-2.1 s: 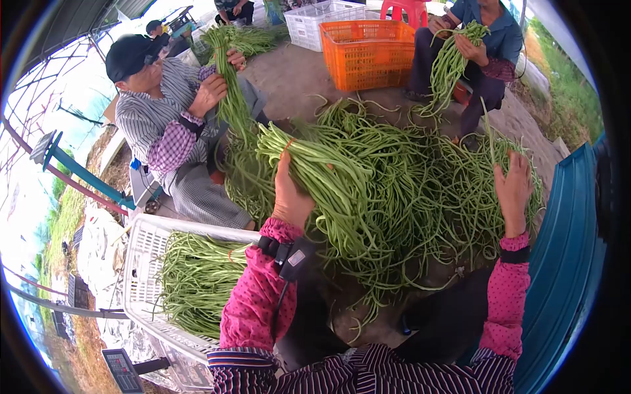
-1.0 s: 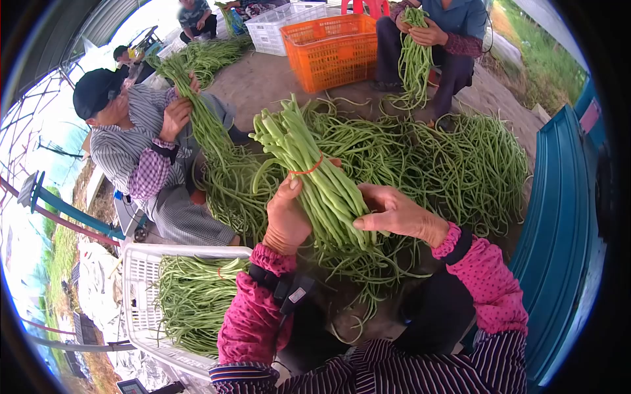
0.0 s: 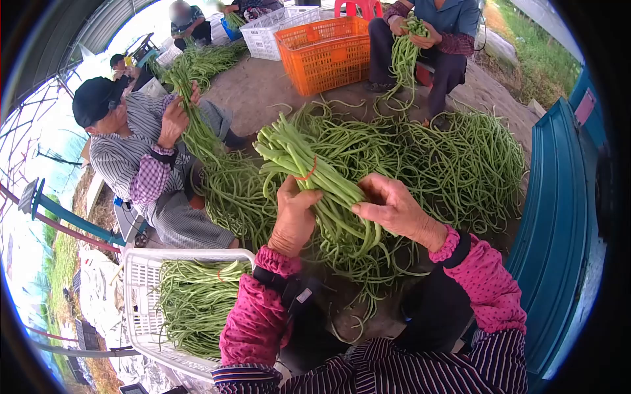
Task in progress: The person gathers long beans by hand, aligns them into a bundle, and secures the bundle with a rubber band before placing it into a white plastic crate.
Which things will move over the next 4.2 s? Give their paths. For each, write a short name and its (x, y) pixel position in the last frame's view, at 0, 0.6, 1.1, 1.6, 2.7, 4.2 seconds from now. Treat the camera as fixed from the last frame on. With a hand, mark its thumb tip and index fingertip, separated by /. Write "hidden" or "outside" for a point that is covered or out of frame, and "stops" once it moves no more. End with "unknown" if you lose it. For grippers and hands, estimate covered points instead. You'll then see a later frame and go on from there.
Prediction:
bundle of long beans with red rubber band: (330, 187) (310, 194) (274, 201) (290, 200) (283, 205) (321, 197)
single long green bean: hidden (364, 204) (389, 177) hidden hidden hidden
left hand: (316, 192)/(318, 167) (290, 188)/(313, 163) (228, 186)/(244, 168) (252, 179)/(277, 154) (222, 174)/(244, 171) (310, 173)/(320, 171)
right hand: (354, 205)/(356, 201) (361, 200)/(362, 217) (406, 182)/(406, 191) (434, 150)/(437, 136) (362, 256)/(369, 261) (337, 212)/(344, 204)

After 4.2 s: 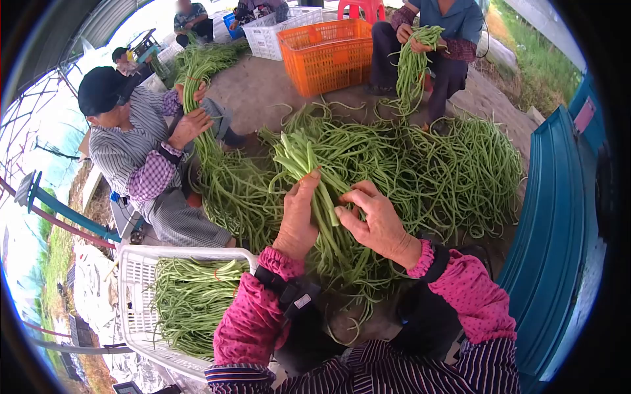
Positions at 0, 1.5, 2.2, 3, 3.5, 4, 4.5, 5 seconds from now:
bundle of long beans with red rubber band: (323, 197) (333, 205) (329, 210) (330, 195) (345, 195) (339, 191) (341, 202) (344, 193)
left hand: (312, 172)/(322, 171) (331, 185)/(328, 186) (318, 180)/(312, 185) (306, 160)/(319, 159) (328, 180)/(332, 170) (326, 181)/(324, 167) (332, 182)/(330, 174) (325, 182)/(327, 159)
right hand: (339, 212)/(346, 204) (346, 237)/(356, 238) (351, 272)/(361, 271) (366, 212)/(372, 179) (370, 195)/(365, 194) (369, 189)/(362, 192) (359, 205)/(356, 199) (370, 193)/(362, 186)

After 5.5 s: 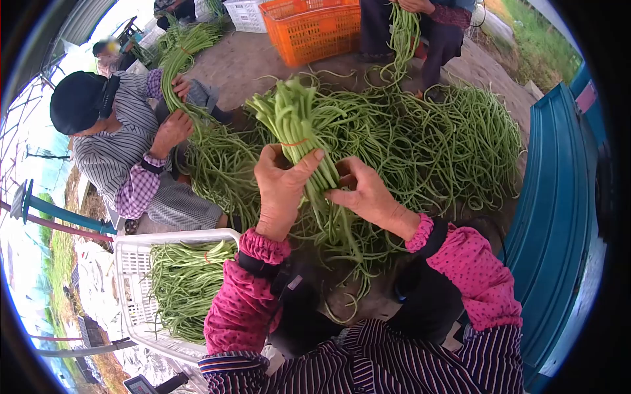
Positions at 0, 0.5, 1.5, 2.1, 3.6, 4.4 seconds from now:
bundle of long beans with red rubber band: (315, 172) (313, 170) (340, 159) (314, 168) (307, 170) (350, 164)
left hand: (317, 150)/(297, 145) (287, 144)/(297, 141) (298, 149)/(303, 145) (291, 141)/(312, 144) (283, 145)/(302, 143) (335, 168)/(337, 142)
right hand: (327, 198)/(335, 168) (344, 172)/(339, 178) (354, 150)/(337, 151) (345, 159)/(345, 160) (328, 211)/(335, 201) (352, 163)/(355, 141)

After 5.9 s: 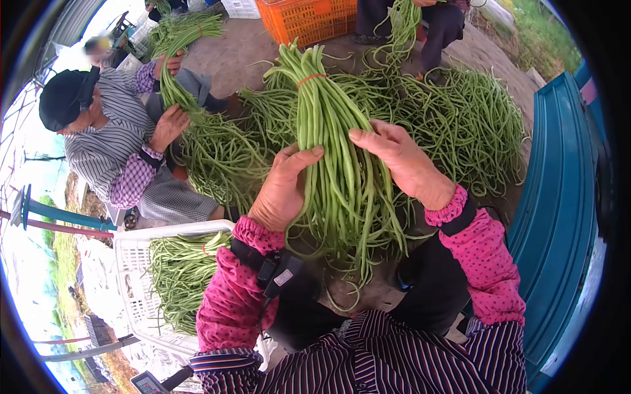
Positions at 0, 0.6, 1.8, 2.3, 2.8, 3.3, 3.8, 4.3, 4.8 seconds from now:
bundle of long beans with red rubber band: (333, 148) (332, 150) (386, 123) (374, 129) (386, 129) (391, 118) (389, 121) (370, 130) (386, 117)
left hand: (317, 147)/(331, 139) (305, 150)/(329, 139) (339, 163)/(339, 138) (362, 179)/(355, 156) (341, 171)/(336, 149) (343, 167)/(336, 140) (358, 173)/(332, 133) (339, 160)/(327, 135) (309, 147)/(299, 126)
right hand: (354, 138)/(348, 133) (356, 137)/(345, 133) (424, 101)/(354, 94) (370, 128)/(354, 117) (401, 131)/(377, 111) (405, 116)/(367, 95) (400, 134)/(365, 105) (373, 143)/(359, 123) (391, 125)/(380, 106)

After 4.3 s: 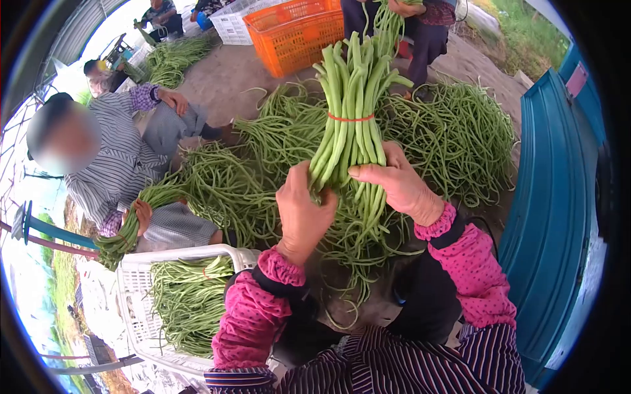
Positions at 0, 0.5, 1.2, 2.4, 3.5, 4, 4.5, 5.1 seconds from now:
bundle of long beans with red rubber band: (352, 158) (364, 145) (358, 155) (349, 165) (371, 150) (380, 146) (404, 140) (357, 162)
left hand: (326, 186)/(313, 164) (299, 175)/(288, 156) (339, 197)/(323, 166) (356, 205)/(357, 198) (331, 193)/(324, 183) (355, 206)/(344, 210) (346, 208)/(327, 170) (352, 214)/(344, 169)
right hand: (353, 170)/(340, 153) (369, 152)/(359, 135) (366, 162)/(351, 144) (344, 188)/(330, 163) (359, 159)/(352, 139) (369, 147)/(366, 132) (393, 149)/(384, 130) (352, 181)/(337, 161)

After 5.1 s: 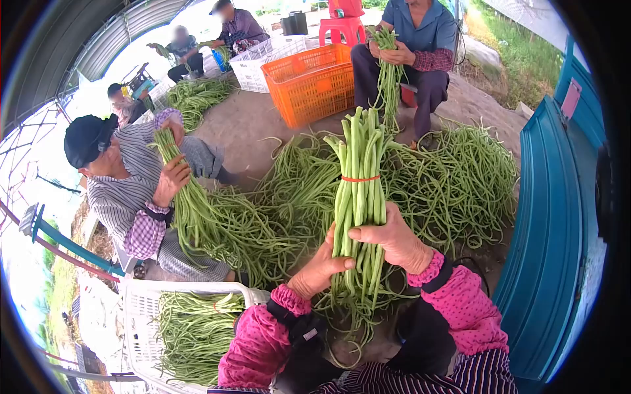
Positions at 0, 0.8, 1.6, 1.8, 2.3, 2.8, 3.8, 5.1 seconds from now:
bundle of long beans with red rubber band: (359, 217) (358, 227) (355, 216) (353, 222) (314, 217) (262, 221) (264, 226) (267, 219)
left hand: (353, 259)/(349, 221) (360, 270)/(359, 231) (352, 260)/(358, 229) (370, 268)/(354, 223) (339, 245)/(341, 225) (273, 228)/(285, 212) (266, 215)/(273, 211) (284, 215)/(288, 213)
right hand: (353, 233)/(341, 216) (342, 249)/(334, 223) (342, 220)/(339, 213) (337, 224)/(337, 215) (340, 215)/(337, 212) (337, 233)/(332, 226) (354, 224)/(354, 219) (327, 261)/(317, 248)

